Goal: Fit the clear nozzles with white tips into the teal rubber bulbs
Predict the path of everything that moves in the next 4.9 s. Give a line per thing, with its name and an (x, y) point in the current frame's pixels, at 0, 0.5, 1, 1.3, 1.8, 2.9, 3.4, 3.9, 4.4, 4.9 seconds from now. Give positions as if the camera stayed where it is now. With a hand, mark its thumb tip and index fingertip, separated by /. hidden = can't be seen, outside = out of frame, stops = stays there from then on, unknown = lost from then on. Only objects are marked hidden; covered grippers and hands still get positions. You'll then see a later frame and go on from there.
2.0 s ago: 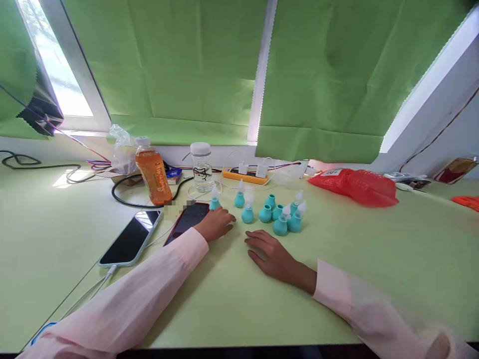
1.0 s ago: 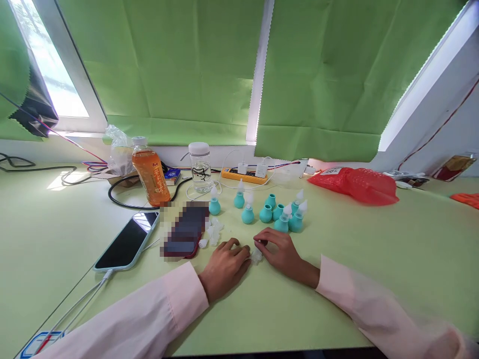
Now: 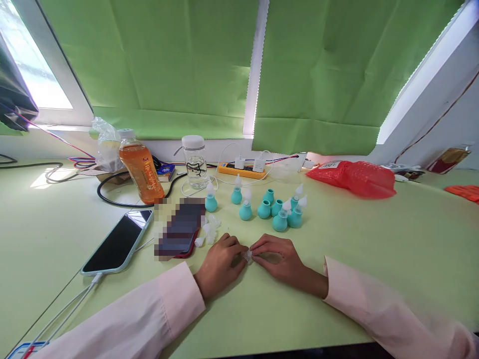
teal rubber bulb: (264, 210) (264, 210) (264, 210) (264, 210) (264, 210) (264, 210) (264, 210) (264, 210) (256, 224) (247, 240)
clear plastic nozzle: (249, 256) (249, 259) (249, 259) (249, 259) (248, 260) (248, 260) (248, 261) (248, 251) (242, 242) (238, 235)
left hand: (244, 258)/(251, 254) (244, 259)/(252, 261) (243, 258)/(250, 262) (243, 259)/(250, 262) (244, 259)/(250, 262) (244, 258)/(251, 263) (244, 259)/(251, 264) (239, 253)/(245, 254) (237, 242)/(246, 236) (234, 240)/(234, 236)
right hand: (255, 256)/(252, 258) (255, 258)/(251, 259) (254, 258)/(248, 259) (254, 259)/(247, 259) (254, 261)/(248, 262) (253, 264)/(248, 263) (254, 265)/(251, 268) (261, 228)/(256, 224) (261, 210)/(259, 214) (248, 244)/(248, 231)

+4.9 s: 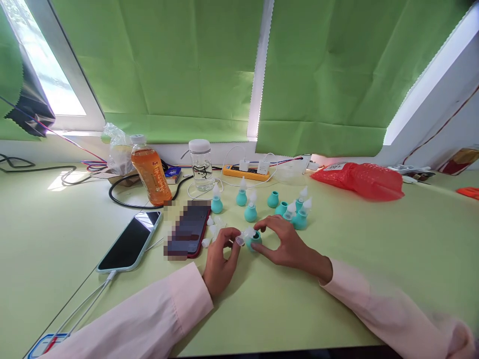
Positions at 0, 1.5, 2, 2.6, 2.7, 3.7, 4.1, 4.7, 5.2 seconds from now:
teal rubber bulb: (253, 241) (252, 260) (257, 261) (265, 297) (260, 296) (255, 268) (257, 267) (268, 221) (261, 220)
clear plastic nozzle: (245, 236) (269, 253) (268, 257) (281, 293) (279, 289) (265, 260) (265, 261) (271, 211) (268, 210)
white soft tip: (206, 242) (206, 242) (206, 242) (206, 242) (206, 242) (273, 254) (272, 256) (274, 203) (270, 203)
left hand: (240, 241)/(241, 237) (265, 261)/(260, 256) (263, 262)/(256, 259) (275, 300)/(282, 284) (273, 296)/(280, 284) (264, 265)/(265, 256) (264, 266)/(266, 257) (248, 252)/(256, 235) (253, 256)/(261, 248)
right hand: (254, 245)/(254, 233) (272, 263)/(264, 255) (265, 260)/(264, 264) (217, 244)/(212, 227) (208, 252)/(203, 237) (275, 264)/(275, 261) (275, 267)/(278, 263) (269, 203)/(273, 210) (253, 209)/(251, 205)

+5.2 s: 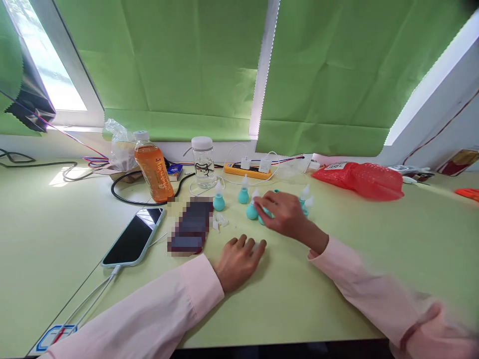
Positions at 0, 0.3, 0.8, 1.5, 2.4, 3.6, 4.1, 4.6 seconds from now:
teal rubber bulb: (275, 198) (275, 198) (275, 198) (275, 198) (275, 198) (275, 198) (269, 178) (269, 252)
clear plastic nozzle: hidden hidden (250, 252) (249, 252) (249, 252) (253, 251) (249, 248) (247, 236)
left hand: (255, 252)/(263, 244) (259, 265)/(265, 267) (251, 258)/(251, 246) (256, 255)/(253, 241) (254, 256)/(254, 240) (255, 256)/(256, 249) (253, 253)/(254, 238) (250, 240)/(251, 232)
right hand: (257, 206)/(254, 202) (236, 229)/(234, 229) (256, 242)/(254, 242) (259, 252)/(252, 251) (261, 256)/(252, 252) (278, 190)/(272, 178) (275, 180)/(269, 179) (272, 255)/(259, 235)

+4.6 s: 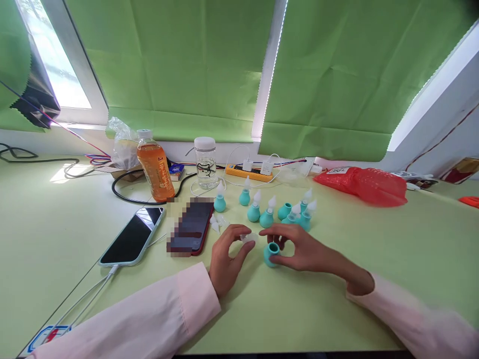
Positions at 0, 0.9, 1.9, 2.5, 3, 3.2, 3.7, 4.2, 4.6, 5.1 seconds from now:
teal rubber bulb: (272, 255) (284, 253) (283, 259) (281, 244) (249, 260) (246, 266) (244, 263) (244, 259) (248, 260) (249, 266)
clear plastic nozzle: (249, 238) (264, 250) (269, 261) (261, 233) (246, 238) (251, 248) (256, 250) (261, 249) (264, 252) (264, 257)
white soft tip: hidden hidden hidden hidden hidden hidden (221, 226) (247, 225) (274, 247) (276, 254)
left hand: (252, 243)/(253, 235) (266, 255)/(266, 250) (268, 268)/(278, 271) (263, 244)/(258, 228) (249, 239)/(251, 244) (256, 253)/(258, 257) (259, 255)/(259, 255) (264, 254)/(263, 246) (268, 260)/(265, 252) (266, 262)/(267, 254)
right hand: (274, 259)/(261, 238) (279, 257)/(274, 251) (276, 279)/(275, 268) (268, 254)/(266, 238) (261, 243)/(256, 223) (230, 227)/(223, 224) (227, 229)/(219, 224) (250, 230)/(246, 224) (279, 247)/(271, 246) (275, 262)/(267, 256)

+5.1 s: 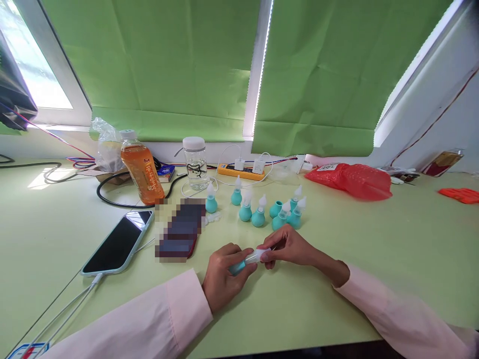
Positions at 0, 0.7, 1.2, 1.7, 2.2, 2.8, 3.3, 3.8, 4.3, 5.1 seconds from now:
teal rubber bulb: (237, 267) (261, 183) (266, 197) stops
clear plastic nozzle: (253, 257) (287, 169) (268, 186) stops
clear plastic nozzle: (214, 217) (214, 217) hidden hidden hidden hidden (242, 240) (245, 243) (246, 237) (249, 240)
white soft tip: (263, 254) (301, 158) (270, 180) stops
left hand: (255, 262)/(257, 253) (241, 253)/(247, 229) (230, 234)/(238, 224) (210, 228)/(219, 216) (229, 238)/(234, 234) (233, 239)/(238, 239) (228, 240)/(241, 232) (241, 244)/(243, 232) (238, 233)/(240, 226) (223, 228)/(231, 227)
right hand: (264, 262)/(256, 256) (298, 160)/(298, 164) (269, 183)/(272, 186) (267, 175)/(271, 171) (247, 211)/(244, 207) (245, 246)/(239, 238) (246, 248)/(242, 243) (250, 250)/(248, 244) (250, 237)/(241, 233) (248, 244)/(242, 236)

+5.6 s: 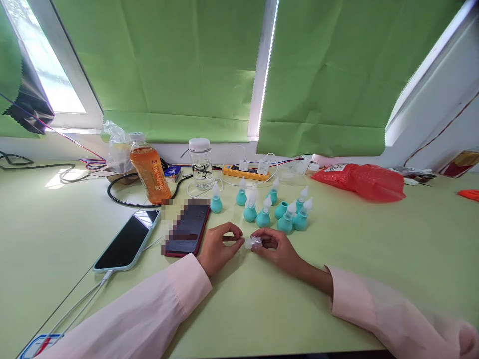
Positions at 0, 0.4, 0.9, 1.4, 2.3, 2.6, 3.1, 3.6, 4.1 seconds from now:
left hand: (243, 239)/(239, 241) (249, 245)/(242, 251) (248, 246)/(247, 237) (244, 254)/(247, 240) (244, 260)/(251, 237) (246, 259)/(252, 238) (251, 246)/(250, 229) (255, 249)/(254, 231) (249, 245)/(247, 239)
right hand: (253, 247)/(251, 240) (253, 255)/(250, 247) (251, 254)/(249, 245) (253, 256)/(251, 243) (251, 252)/(249, 242) (252, 249)/(248, 244) (255, 256)/(248, 247) (257, 258)/(247, 252) (260, 255)/(257, 244)

